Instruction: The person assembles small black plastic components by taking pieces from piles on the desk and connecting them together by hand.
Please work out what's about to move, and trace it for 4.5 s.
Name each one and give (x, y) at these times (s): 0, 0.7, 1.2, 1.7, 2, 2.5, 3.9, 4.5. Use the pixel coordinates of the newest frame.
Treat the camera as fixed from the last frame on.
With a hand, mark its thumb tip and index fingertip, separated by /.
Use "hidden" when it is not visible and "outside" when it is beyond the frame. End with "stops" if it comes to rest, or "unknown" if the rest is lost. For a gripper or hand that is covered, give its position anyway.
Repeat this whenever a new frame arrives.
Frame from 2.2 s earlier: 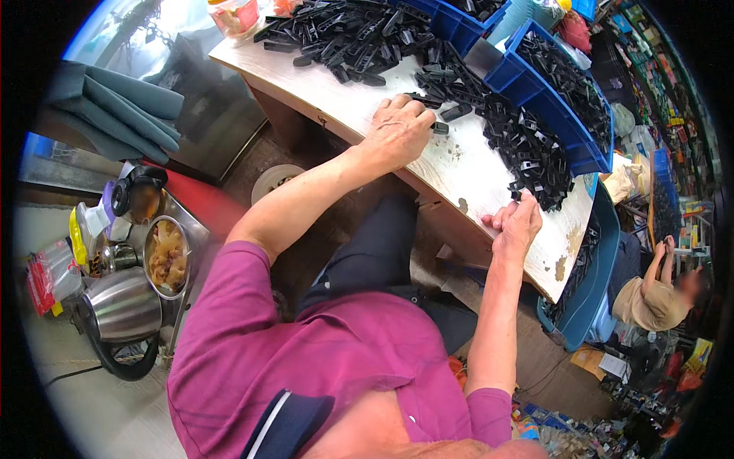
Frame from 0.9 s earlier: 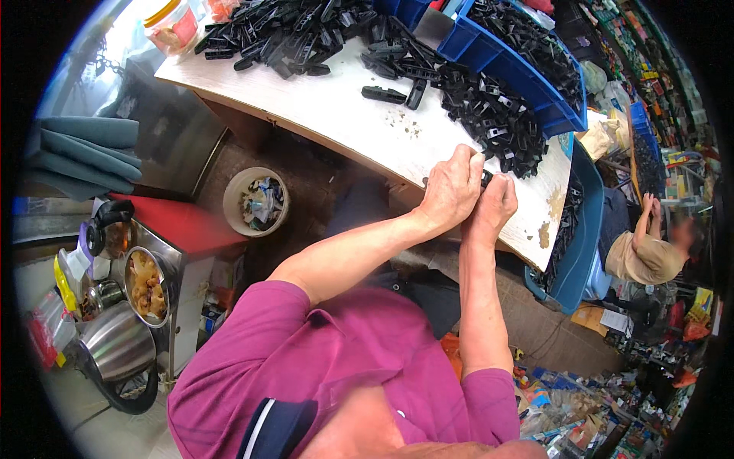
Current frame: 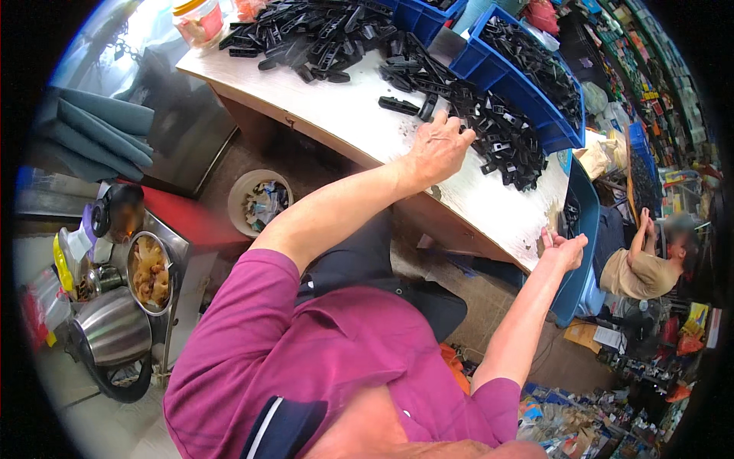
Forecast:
long black plastic clip body: (399, 106) (399, 106) (399, 106) (399, 106) (399, 106) (399, 106) (471, 171) (480, 176)
small black plastic clip lever: hidden hidden (459, 155) (466, 157) (471, 157) (481, 165) (493, 174) (488, 176)
left hand: (458, 144)/(462, 140) (457, 139)/(461, 138) (453, 135)/(459, 126) (456, 158)/(460, 150) (464, 162)/(468, 149) (475, 173)/(480, 159) (465, 161)/(458, 164) (475, 165)/(470, 171)
right hand: (581, 233)/(571, 232) (504, 168)/(499, 177) (489, 161)/(483, 168) (473, 157)/(472, 164) (477, 156)/(471, 163) (485, 157)/(473, 169) (507, 174)/(492, 181) (502, 177)/(491, 187)

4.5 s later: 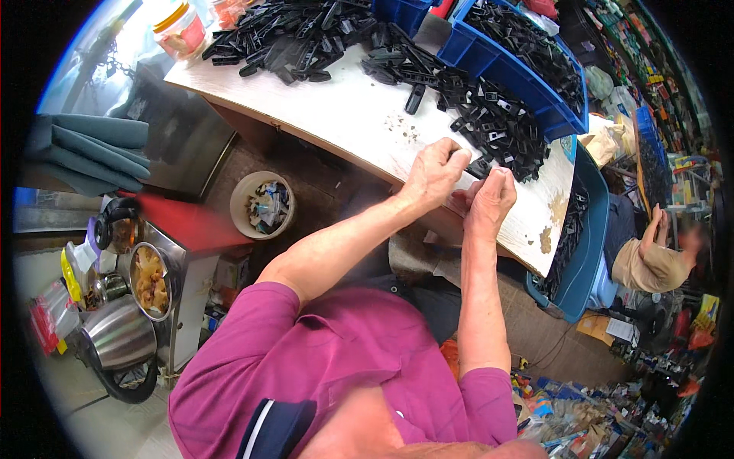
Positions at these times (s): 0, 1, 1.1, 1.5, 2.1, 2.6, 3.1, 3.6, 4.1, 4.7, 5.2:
long black plastic clip body: (414, 99) (414, 99) (414, 99) (414, 99) (447, 135) (475, 170) (487, 184) (499, 192) hidden hidden hidden
small black plastic clip lever: hidden hidden (462, 125) (490, 167) (502, 186) (505, 184) (499, 184) (505, 194) hidden hidden hidden
small black plastic clip lever: hidden hidden hidden hidden hidden hidden hidden hidden hidden (489, 166) (500, 184)
left hand: (470, 157)/(465, 164) (453, 126)/(455, 120) (459, 133)/(461, 122) (490, 174)/(494, 161) (416, 107)/(410, 97) (471, 160)/(466, 165) (480, 168)/(475, 178) (496, 180)/(488, 184) (482, 162)/(487, 158) (483, 157)/(481, 152) (478, 168)/(479, 154)
right hand: (499, 169)/(488, 180) (584, 215)/(571, 217) (555, 193)/(542, 195) (499, 168)/(489, 182) (516, 176)/(499, 189) (517, 181)/(502, 192) (512, 183)/(498, 196) (520, 189)/(506, 197) (586, 229)/(574, 229) (512, 168)/(495, 175) (513, 175)/(496, 191)

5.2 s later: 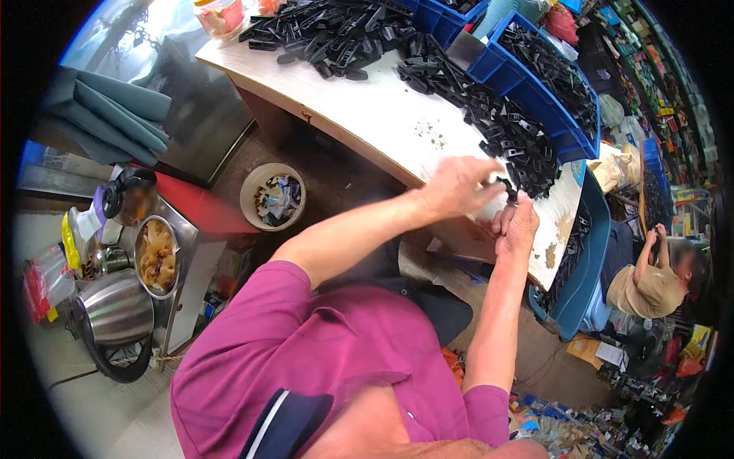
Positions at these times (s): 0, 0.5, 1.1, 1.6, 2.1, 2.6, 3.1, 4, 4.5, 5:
long black plastic clip body: hidden hidden hidden (434, 125) (483, 182) (501, 195) (510, 207) hidden hidden hidden
small black plastic clip lever: hidden (502, 182) (502, 182) (502, 182) (502, 182) (502, 182) (502, 182) (509, 187) (509, 196) (516, 198)
left hand: (493, 179)/(495, 166) (407, 87)/(415, 82) (427, 111)/(426, 105) (437, 134)/(434, 117) (479, 173)/(477, 175) (494, 183)/(489, 189) (509, 199)/(504, 205) (505, 182)/(505, 178) (491, 147)/(483, 140) (423, 95)/(419, 90)
right hand: (525, 189)/(507, 202) (526, 190)/(512, 209) (525, 193)/(512, 208) (527, 195)/(511, 205) (528, 198)/(511, 205) (524, 203)/(510, 205) (527, 207)/(515, 213) (521, 189)/(512, 189) (519, 191)/(509, 204) (529, 195)/(514, 206)

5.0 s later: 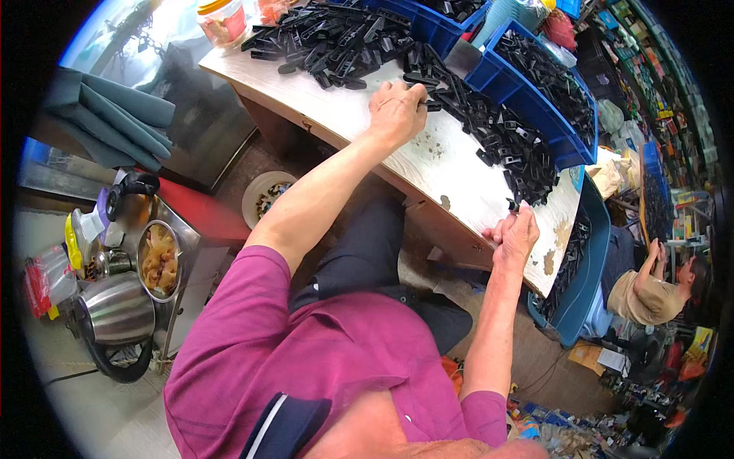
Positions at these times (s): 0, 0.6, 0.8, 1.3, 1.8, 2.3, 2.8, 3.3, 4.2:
long black plastic clip body: (429, 106) (437, 125) (442, 136) (504, 206) (511, 215) (543, 216) hidden hidden hidden
small black plastic clip lever: (514, 207) (514, 207) (514, 205) (517, 208) (516, 215) (546, 222) hidden hidden hidden
small black plastic clip lever: hidden hidden hidden hidden hidden hidden (491, 166) (500, 190) (499, 199)
left hand: (422, 105)/(419, 100) (428, 126)/(425, 119) (435, 136)/(433, 128) (497, 194)/(491, 197) (509, 204)/(501, 207) (481, 163)/(484, 157) (495, 169)/(490, 168) (499, 177)/(501, 191) (501, 184)/(501, 201)
right hand: (527, 203)/(512, 214) (526, 202)/(512, 216) (527, 203)/(512, 213) (530, 210)/(514, 214) (527, 213)/(514, 217) (556, 225)/(543, 228) (550, 212)/(543, 214) (508, 192)/(499, 191) (509, 190)/(499, 202)

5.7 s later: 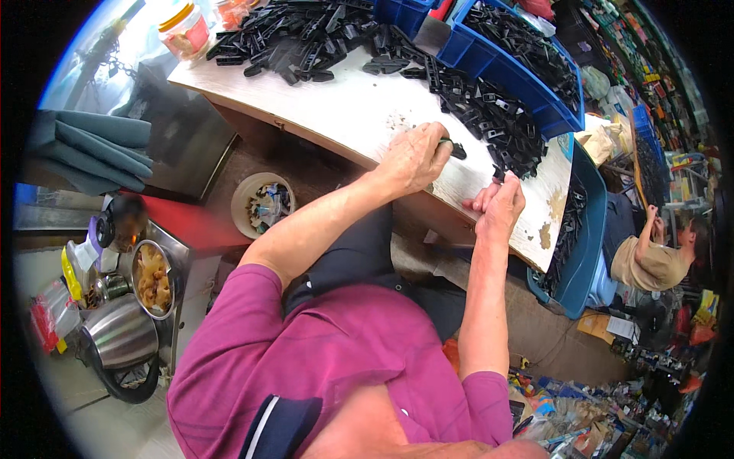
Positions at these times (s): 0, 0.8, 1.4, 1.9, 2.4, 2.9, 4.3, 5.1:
long black plastic clip body: (452, 147) (496, 184) (570, 217) hidden hidden hidden hidden hidden
small black plastic clip lever: (500, 174) (500, 184) (573, 223) hidden hidden hidden hidden hidden
long black plastic clip body: hidden hidden hidden hidden hidden hidden (475, 173) (501, 189)
small black plastic clip lever: hidden hidden hidden (503, 174) (496, 175) (498, 178) (504, 182) (505, 190)
left hand: (448, 146)/(443, 138) (494, 173)/(488, 176) (486, 161)/(492, 159) (502, 171)/(502, 167) (496, 165)/(498, 177) (389, 76)/(387, 70) (471, 163)/(465, 166) (498, 178)/(492, 184)
right hand: (513, 172)/(494, 183) (510, 182)/(498, 189) (587, 225)/(571, 225) (515, 173)/(507, 177) (505, 170)/(494, 177) (511, 171)/(497, 185) (517, 180)/(500, 189) (518, 184)/(505, 195)

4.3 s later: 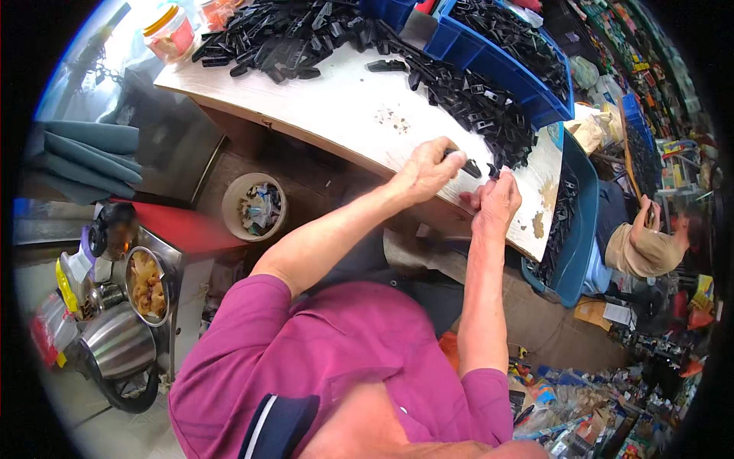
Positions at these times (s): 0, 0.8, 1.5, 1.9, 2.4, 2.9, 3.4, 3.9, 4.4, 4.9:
long black plastic clip body: (464, 164) (491, 179) hidden hidden hidden hidden hidden hidden hidden hidden
long black plastic clip body: (387, 67) (387, 67) (389, 70) (407, 98) (399, 98) (399, 98) (399, 98) (399, 98) (430, 123) (477, 173)
small black plastic clip lever: hidden hidden hidden hidden (495, 161) (488, 166) (481, 175) (477, 169) (497, 174) (488, 173)
left hand: (460, 154)/(454, 158) (488, 169)/(482, 175) (379, 73)/(383, 60) (396, 98)/(403, 86) (455, 154)/(453, 148) (479, 154)/(484, 144) (480, 159)/(479, 155) (465, 143)/(459, 139) (425, 126)/(420, 118) (468, 162)/(463, 167)
right hand: (507, 169)/(490, 179) (508, 174)/(496, 185) (543, 184)/(535, 193) (496, 162)/(502, 169) (500, 160)/(503, 167) (493, 166)/(489, 172) (488, 166)/(479, 172) (485, 163)/(475, 171) (506, 171)/(487, 176) (502, 175)/(484, 176)

